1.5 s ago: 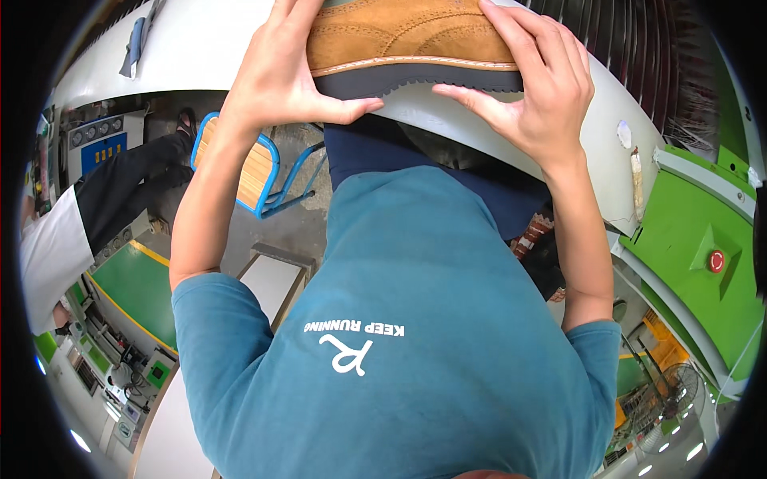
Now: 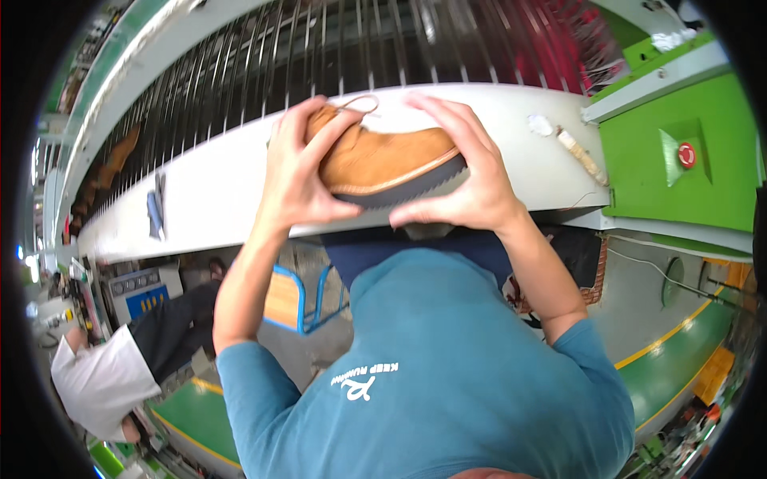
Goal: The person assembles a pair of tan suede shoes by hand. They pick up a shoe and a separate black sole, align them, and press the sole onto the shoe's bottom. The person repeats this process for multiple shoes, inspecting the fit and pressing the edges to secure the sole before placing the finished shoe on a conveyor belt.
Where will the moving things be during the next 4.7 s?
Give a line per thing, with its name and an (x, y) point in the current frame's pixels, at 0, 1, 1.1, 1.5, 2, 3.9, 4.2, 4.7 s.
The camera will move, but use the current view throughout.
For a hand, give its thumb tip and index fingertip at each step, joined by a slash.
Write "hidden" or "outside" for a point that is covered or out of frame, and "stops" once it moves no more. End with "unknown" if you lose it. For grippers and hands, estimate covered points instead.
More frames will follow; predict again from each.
tan suede shoe with black sole attached: (381, 158) (396, 153) (396, 153) (376, 166) (378, 167) (303, 179) (292, 185) (292, 161)
left hand: (355, 200)/(353, 112) (382, 202)/(348, 125) (384, 201)/(347, 128) (228, 181)/(284, 136) (245, 151)/(302, 147) (328, 244)/(249, 161) (307, 229)/(240, 164) (293, 204)/(242, 144)
right hand: (402, 218)/(422, 96) (420, 175)/(418, 100) (419, 181)/(410, 104) (418, 196)/(407, 121) (423, 195)/(412, 131) (315, 229)/(274, 112) (329, 199)/(251, 131) (336, 177)/(257, 110)

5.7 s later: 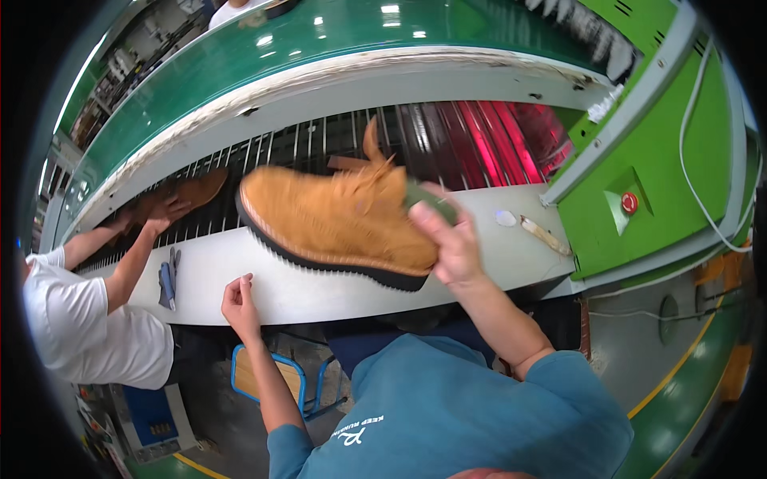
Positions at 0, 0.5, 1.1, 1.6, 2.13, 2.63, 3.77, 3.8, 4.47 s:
tan suede shoe with black sole attached: (342, 222) (232, 24) (224, 54) stops
left hand: (243, 275)/(248, 275) (260, 269)/(258, 273) stops
right hand: (416, 209)/(414, 185) outside (416, 10)/(421, 3) (499, 32)/(506, 26) (498, 31)/(506, 25) (498, 33)/(506, 26) stops

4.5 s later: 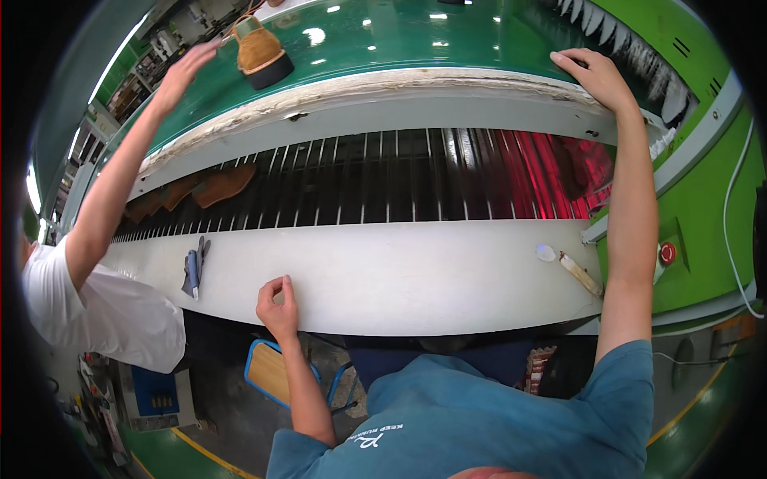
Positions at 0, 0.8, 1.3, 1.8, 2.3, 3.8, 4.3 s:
black sole with tan rim: hidden hidden hidden (629, 66) (512, 2) (444, 253) (382, 243)
left hand: (285, 277)/(283, 281) (286, 279)/(284, 282) (287, 284)/(285, 286) (295, 279)/(292, 285) (293, 273)/(292, 275) (423, 251)/(414, 234) (345, 200)/(344, 193)
right hand: (555, 58)/(561, 55) (586, 44)/(593, 38) (641, 72)/(656, 80) (603, 59)/(613, 68) (576, 12)/outside (469, 267)/(475, 229) (551, 265)/(553, 250)

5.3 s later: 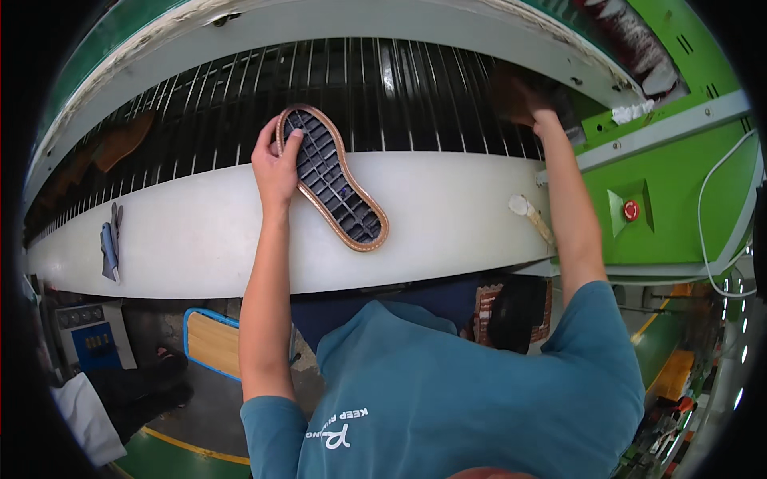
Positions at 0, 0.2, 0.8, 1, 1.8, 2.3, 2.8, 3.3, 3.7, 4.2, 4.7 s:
black sole with tan rim: (332, 180) (318, 180) (297, 179) (329, 172) (352, 176) (349, 174) (357, 186) (383, 204) (380, 165) (383, 167) (386, 174)
tan suede shoe upper on green last: (515, 98) (511, 128) (513, 185) (504, 185) (495, 209) (498, 208) (505, 209) (483, 237) (448, 254) (436, 263) (426, 265)
left hand: (302, 129)/(290, 116) (289, 129)/(280, 115) (270, 127)/(270, 114) (303, 111)/(296, 88) (305, 99)/(319, 88) (262, 80)/(331, 77) (232, 109)/(327, 91) (374, 163)/(362, 118) (399, 178)/(390, 125) (408, 188)/(398, 130) (445, 237)/(397, 121)
right hand: (525, 84)/(521, 81) (538, 115)/(491, 103) (510, 184)/(469, 155) (506, 195)/(470, 164) (481, 263)/(501, 188) (491, 241)/(511, 185) (472, 257)/(513, 208) (443, 305)/(488, 223) (428, 327)/(458, 230) (422, 331)/(453, 231) (415, 337)/(438, 230)

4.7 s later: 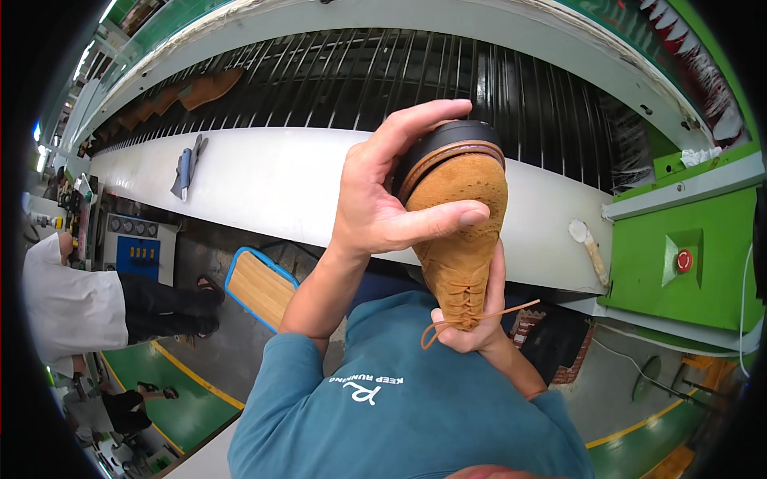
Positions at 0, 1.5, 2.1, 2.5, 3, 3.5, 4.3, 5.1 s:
black sole with tan rim: (441, 146) (443, 147) (444, 148) (442, 151) (444, 156) (481, 176) (477, 183) (463, 175)
tan suede shoe upper on green last: (458, 234) (452, 232) (452, 232) (453, 234) (459, 235) (515, 231) hidden (506, 222)
left hand: (483, 215)/(460, 104) (473, 212)/(450, 106) (472, 219)/(452, 110) (471, 221)/(453, 114) (484, 214)/(471, 136) (474, 228)/(473, 166) (467, 217)/(466, 169) (456, 198)/(460, 170)
right hand: (438, 322)/(489, 227) (435, 319)/(482, 228) (434, 321)/(483, 229) (434, 323)/(483, 231) (434, 315)/(488, 227) (492, 298)/(527, 225) unknown

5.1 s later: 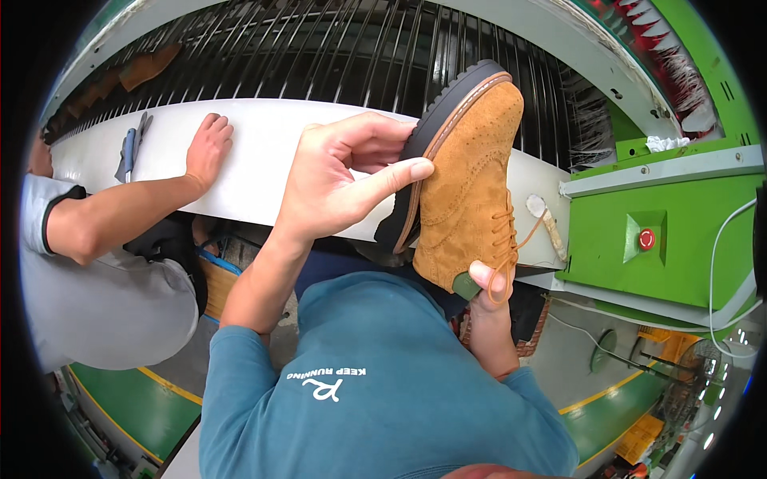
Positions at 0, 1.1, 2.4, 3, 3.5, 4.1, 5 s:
black sole with tan rim: (427, 141) (408, 150) (521, 150) (523, 159) (531, 165) (570, 169) (461, 226)
tan suede shoe upper on green last: (467, 194) (416, 214) (446, 153) (444, 181) (464, 185) (513, 178) (434, 205)
left hand: (419, 165)/(423, 137) (379, 205)/(367, 123) (453, 227)/(432, 86) (461, 226)/(449, 122) (472, 235)/(453, 139) (512, 218)/(494, 132) (394, 276)/(408, 205)
right hand: (480, 268)/(478, 185) (438, 274)/(458, 195) (487, 183)/(500, 77) (594, 135)/(473, 53) (577, 143)/(493, 78) (603, 148)/(544, 83) (401, 308)/(415, 234)

